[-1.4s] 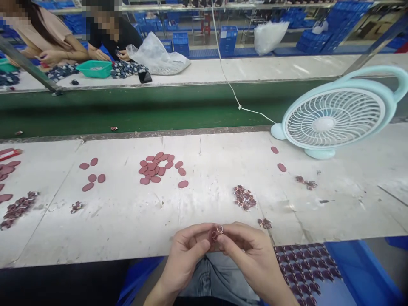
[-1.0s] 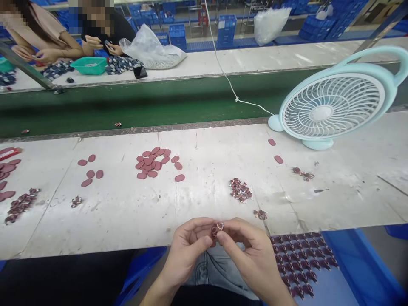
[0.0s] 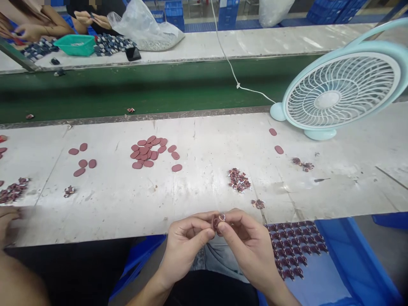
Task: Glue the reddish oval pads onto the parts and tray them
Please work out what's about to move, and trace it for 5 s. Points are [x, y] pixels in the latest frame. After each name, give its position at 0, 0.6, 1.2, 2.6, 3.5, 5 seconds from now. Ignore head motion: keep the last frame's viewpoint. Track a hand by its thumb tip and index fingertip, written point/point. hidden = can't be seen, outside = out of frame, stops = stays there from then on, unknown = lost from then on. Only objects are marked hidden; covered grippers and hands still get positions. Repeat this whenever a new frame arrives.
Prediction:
reddish oval pad: [214, 223] [215, 221] [214, 221] [216, 221] [216, 222] [203, 210]
maroon and metal clasp part: [219, 220] [221, 219] [220, 218] [225, 223] [224, 221] [251, 177]
left hand: [212, 229]/[213, 231] [213, 229]/[215, 231] [212, 230]/[213, 230] [214, 231]/[216, 231] [213, 232]/[215, 230] [201, 216]/[200, 218]
right hand: [221, 225]/[218, 223] [223, 224]/[221, 222] [221, 224]/[219, 221] [224, 232]/[224, 223] [225, 229]/[224, 224] [252, 180]/[250, 180]

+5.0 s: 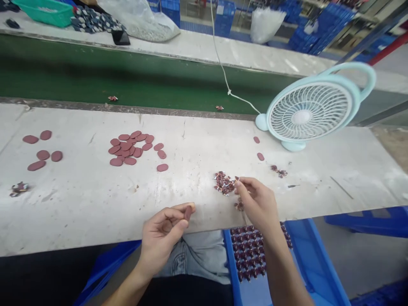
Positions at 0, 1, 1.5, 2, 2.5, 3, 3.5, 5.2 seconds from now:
reddish oval pad: [188, 212] [183, 209] [180, 207] [180, 210] [182, 220] [202, 233] [205, 236] [294, 262]
maroon and metal clasp part: [239, 206] [239, 206] [239, 206] [239, 206] [243, 209] [211, 236] [211, 233] [293, 258]
maroon and metal clasp part: [113, 99] [113, 99] [150, 96] [212, 161] [217, 164] stops
maroon and metal clasp part: hidden [164, 95] [185, 117] [208, 141] [235, 170] stops
right hand: [236, 184]/[234, 183] [153, 96]/[155, 91] [147, 102]/[150, 100] [218, 166]/[212, 158] [244, 213]/[238, 206] [212, 240]/[204, 230] [213, 241]/[208, 229] [294, 259]/[293, 257]

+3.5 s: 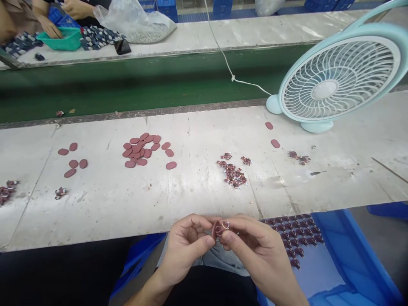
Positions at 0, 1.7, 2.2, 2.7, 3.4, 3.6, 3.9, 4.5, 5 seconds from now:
reddish oval pad: [215, 230] [326, 259] [311, 271] hidden hidden hidden hidden hidden hidden
reddish oval pad: [171, 165] hidden hidden [163, 189] [201, 222] [206, 222] [211, 227] [207, 229] [207, 229]
maroon and metal clasp part: [222, 227] [325, 255] [309, 268] hidden hidden hidden hidden hidden hidden
translucent glue bottle: [295, 178] [295, 178] [295, 178] [295, 178] [300, 189] [280, 218] [270, 240] [251, 244] [250, 243]
right hand: [223, 235]/[217, 223] [325, 256]/[324, 253] [305, 265]/[308, 264] [313, 253]/[315, 254] [310, 182]/[291, 178] [294, 217]/[260, 208] [252, 242]/[246, 218] [228, 234]/[231, 219] [228, 236]/[231, 219]

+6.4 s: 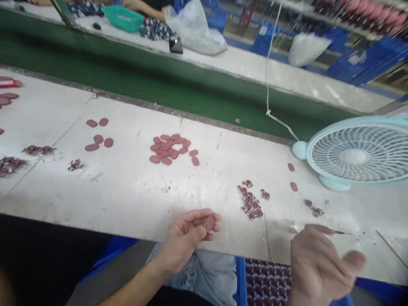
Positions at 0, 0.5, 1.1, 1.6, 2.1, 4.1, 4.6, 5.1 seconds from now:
reddish oval pad: [208, 224] [204, 210] [207, 213] [220, 242] [231, 261] outside [294, 304] hidden
reddish oval pad: [195, 161] [195, 161] [195, 161] [195, 161] [195, 161] hidden hidden [191, 207]
maroon and metal clasp part: [247, 184] [247, 184] [255, 181] [234, 251] [234, 255] outside [292, 300] hidden
translucent glue bottle: [309, 229] [318, 229] stops
left hand: [208, 223]/[212, 210] [201, 210]/[206, 200] [204, 214]/[206, 205] [218, 252]/[219, 234] [227, 270]/[227, 249] unknown
right hand: [363, 238]/[317, 234] [253, 141]/[248, 147] [254, 187]/[249, 182] [234, 258]/[233, 246] [242, 270]/[233, 256] outside [293, 300]/[295, 298] [326, 300]/[316, 291]

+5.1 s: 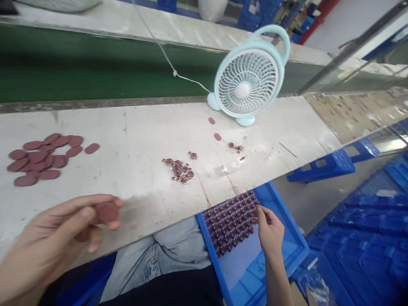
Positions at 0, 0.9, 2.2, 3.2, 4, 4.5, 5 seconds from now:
reddish oval pad: [106, 212] [121, 243] [116, 244] [120, 240] [138, 236] [135, 235] [138, 228]
maroon and metal clasp part: [193, 156] [193, 156] [193, 156] [191, 154] [152, 229] [151, 229] [152, 221]
translucent glue bottle: [231, 166] [196, 222] [190, 231] [224, 160] stops
left hand: [101, 205]/[107, 201] [128, 250]/[137, 228] [123, 251]/[136, 227] [121, 242]/[127, 226] [141, 247]/[135, 243] [141, 245]/[136, 248] [144, 239]/[141, 243]
right hand: [258, 209]/[255, 207] [169, 229]/[163, 217] [147, 240]/[147, 221] [186, 154]/[186, 151] [140, 240]/[136, 234] [139, 235]/[139, 237] [141, 226]/[142, 227]

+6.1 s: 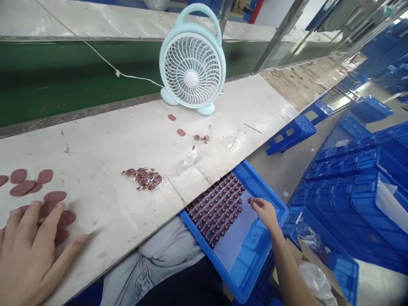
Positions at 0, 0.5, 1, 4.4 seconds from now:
reddish oval pad: hidden hidden [42, 273] [95, 274]
right hand: [251, 198]/[251, 198] [243, 198]/[244, 196] [235, 191]/[231, 183] unknown

